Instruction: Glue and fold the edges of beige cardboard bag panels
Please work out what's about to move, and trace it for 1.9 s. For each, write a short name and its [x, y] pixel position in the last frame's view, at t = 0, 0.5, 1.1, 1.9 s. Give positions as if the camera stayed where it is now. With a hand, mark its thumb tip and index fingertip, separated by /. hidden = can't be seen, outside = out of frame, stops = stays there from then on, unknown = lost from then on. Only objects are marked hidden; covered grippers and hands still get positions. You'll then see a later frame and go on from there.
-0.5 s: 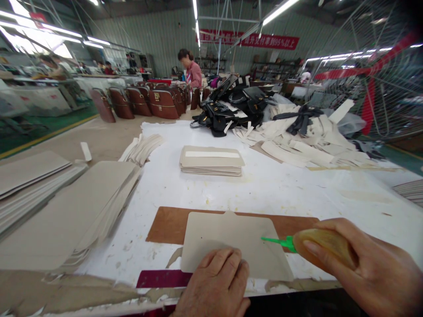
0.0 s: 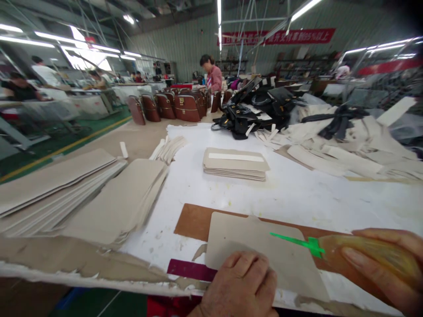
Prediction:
glue bottle with green nozzle: [318, 255] [277, 244] [264, 237] [263, 240]
left hand: [282, 310]/[271, 277] [220, 267]/[225, 261] [222, 267]/[225, 264] [222, 268]/[226, 266]

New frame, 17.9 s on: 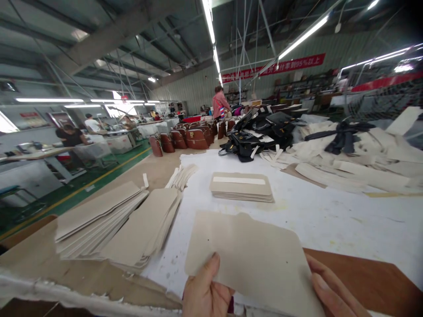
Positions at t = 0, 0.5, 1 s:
beige cardboard panel: [248, 260] [271, 283] [273, 282]
left hand: [216, 252]/[218, 237] [221, 282]/[222, 258] [220, 275]/[226, 265]

